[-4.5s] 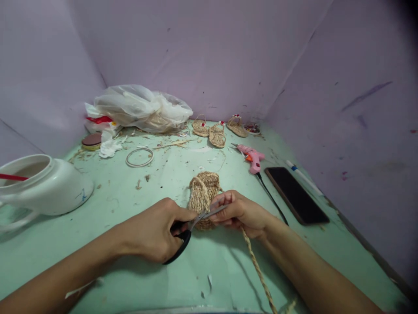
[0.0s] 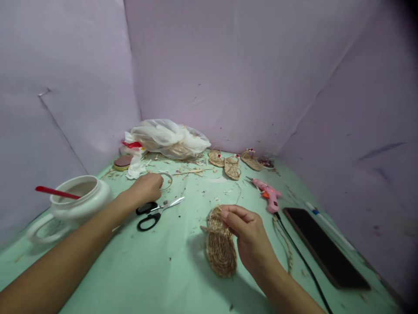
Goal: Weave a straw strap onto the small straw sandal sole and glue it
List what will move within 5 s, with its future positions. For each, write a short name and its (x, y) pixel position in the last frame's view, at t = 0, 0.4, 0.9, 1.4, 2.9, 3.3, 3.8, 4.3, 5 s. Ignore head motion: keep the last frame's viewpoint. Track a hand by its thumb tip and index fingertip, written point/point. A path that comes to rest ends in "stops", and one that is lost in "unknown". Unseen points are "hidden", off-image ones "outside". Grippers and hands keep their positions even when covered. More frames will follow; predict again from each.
thin roll of white tape: hidden (195, 180) (210, 194) (204, 195) (206, 197) (207, 203) (212, 204) (166, 182) (168, 185)
braided straw strap: (212, 229) (223, 213) (219, 220) (217, 222) (222, 218) (219, 219) (221, 216) (219, 215) (225, 215)
right hand: (221, 213)/(218, 217) (227, 213)/(225, 219) (222, 225)/(218, 227) (221, 226)/(217, 228) (227, 221)/(225, 224) (223, 220)/(220, 223) (224, 219)/(223, 226) (231, 217)/(230, 220) (229, 215)/(228, 217)

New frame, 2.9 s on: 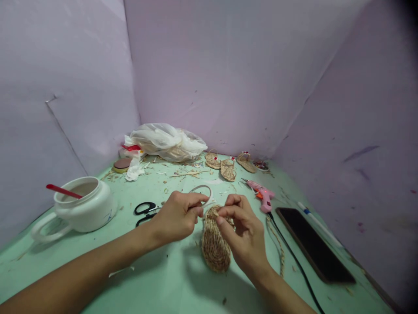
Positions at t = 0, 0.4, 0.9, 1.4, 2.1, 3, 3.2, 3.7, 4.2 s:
thin roll of white tape: (201, 195) (201, 201) (206, 201) (164, 183) stops
small piece of white tape: hidden hidden hidden hidden (209, 215) (213, 216) (214, 215) (217, 211) (213, 210)
left hand: (200, 210)/(210, 210) (202, 215)/(213, 219) (198, 212)/(204, 215) (170, 185)/(177, 183) (204, 214)/(204, 228) (214, 214)/(209, 225) (214, 214)/(208, 227) (219, 216)/(218, 205) (216, 219)/(212, 230)
right hand: (220, 217)/(218, 220) (217, 217)/(214, 219) (217, 216)/(216, 222) (223, 213)/(223, 216) (221, 212)/(220, 213) (217, 217)/(218, 223) (215, 220)/(212, 220) (227, 214)/(223, 219) (221, 226)/(210, 222)

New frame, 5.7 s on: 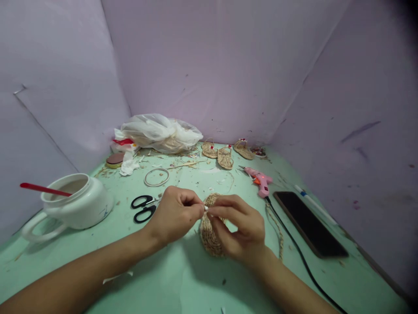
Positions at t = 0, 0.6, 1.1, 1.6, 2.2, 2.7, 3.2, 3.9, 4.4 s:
braided straw strap: (207, 212) (218, 218) (214, 203) (213, 206) (229, 259) (251, 251) (217, 220) (225, 237) (222, 237)
small piece of white tape: (206, 208) (204, 201) (212, 197) (212, 201) (211, 205) (214, 224) (209, 203) (209, 207) (211, 208)
left hand: (201, 208)/(201, 217) (200, 200)/(199, 208) (214, 198)/(209, 199) (215, 205)/(208, 214) (210, 208)/(209, 216) (215, 226)/(209, 220) (208, 205)/(205, 206) (207, 207)/(208, 211) (215, 209)/(211, 212)
right hand: (214, 213)/(208, 217) (214, 224)/(209, 208) (218, 206)/(211, 202) (218, 205)/(211, 201) (215, 203)/(218, 219) (216, 222)/(231, 234) (205, 208)/(208, 211) (207, 211)/(213, 213) (209, 212)/(213, 215)

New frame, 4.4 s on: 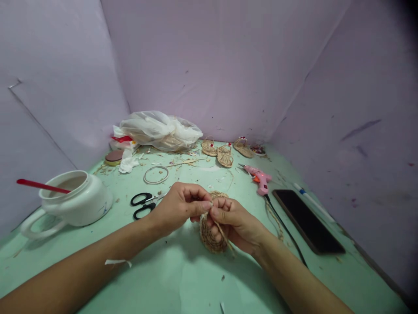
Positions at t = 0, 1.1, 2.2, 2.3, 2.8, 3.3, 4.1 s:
braided straw strap: (222, 234) (181, 236) (188, 266) (189, 270) (199, 273) stops
small piece of white tape: (211, 205) (210, 211) (203, 216) (202, 217) (203, 220) stops
left hand: (214, 206)/(211, 209) (216, 217)/(209, 221) (205, 223)/(199, 224) (207, 225)/(199, 226) (204, 224)/(203, 231) stops
right hand: (209, 210)/(213, 213) (211, 209)/(212, 211) (203, 215)/(203, 219) (203, 218)/(203, 222) (203, 222)/(203, 228) (205, 226)/(205, 232) (208, 228)/(207, 230)

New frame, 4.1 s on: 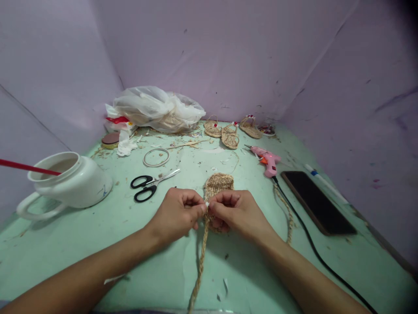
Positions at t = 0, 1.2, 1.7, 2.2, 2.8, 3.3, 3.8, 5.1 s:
braided straw strap: (202, 256) (185, 252) (185, 251) (187, 252) (188, 251) (190, 249) (185, 245) (183, 251)
left hand: (206, 208)/(205, 214) (207, 206)/(208, 208) (203, 207)/(208, 208) (203, 208)/(208, 211) (202, 206)/(208, 206) (204, 203)/(209, 204) (204, 202)/(206, 205) (200, 209)/(207, 212)

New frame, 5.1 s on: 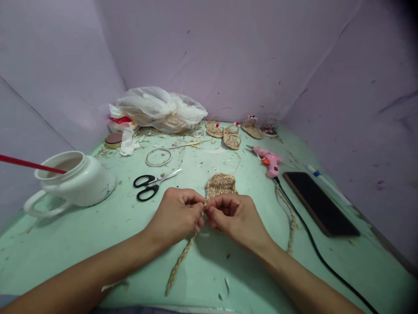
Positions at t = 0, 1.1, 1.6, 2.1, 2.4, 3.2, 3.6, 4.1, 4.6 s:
braided straw strap: (185, 249) (189, 248) (200, 248) (209, 251) (189, 253) (209, 233) (217, 233) (211, 207) (245, 251)
small piece of white tape: (205, 206) (208, 203) (211, 200) (211, 198) (215, 201) hidden hidden hidden (258, 287)
left hand: (202, 208)/(209, 211) (204, 205)/(204, 210) (199, 203)/(203, 202) (213, 209)/(204, 204) (213, 218)/(208, 212) (205, 196)/(201, 194) (210, 199)/(207, 197) (207, 199)/(209, 202) (208, 197)/(196, 206)
right hand: (208, 210)/(206, 215) (211, 211)/(212, 214) (213, 205)/(217, 206) (217, 204)/(217, 205) (221, 198)/(220, 201) (225, 250)/(244, 244) (210, 218)/(221, 196) (209, 201)/(210, 202) (210, 199)/(209, 204)

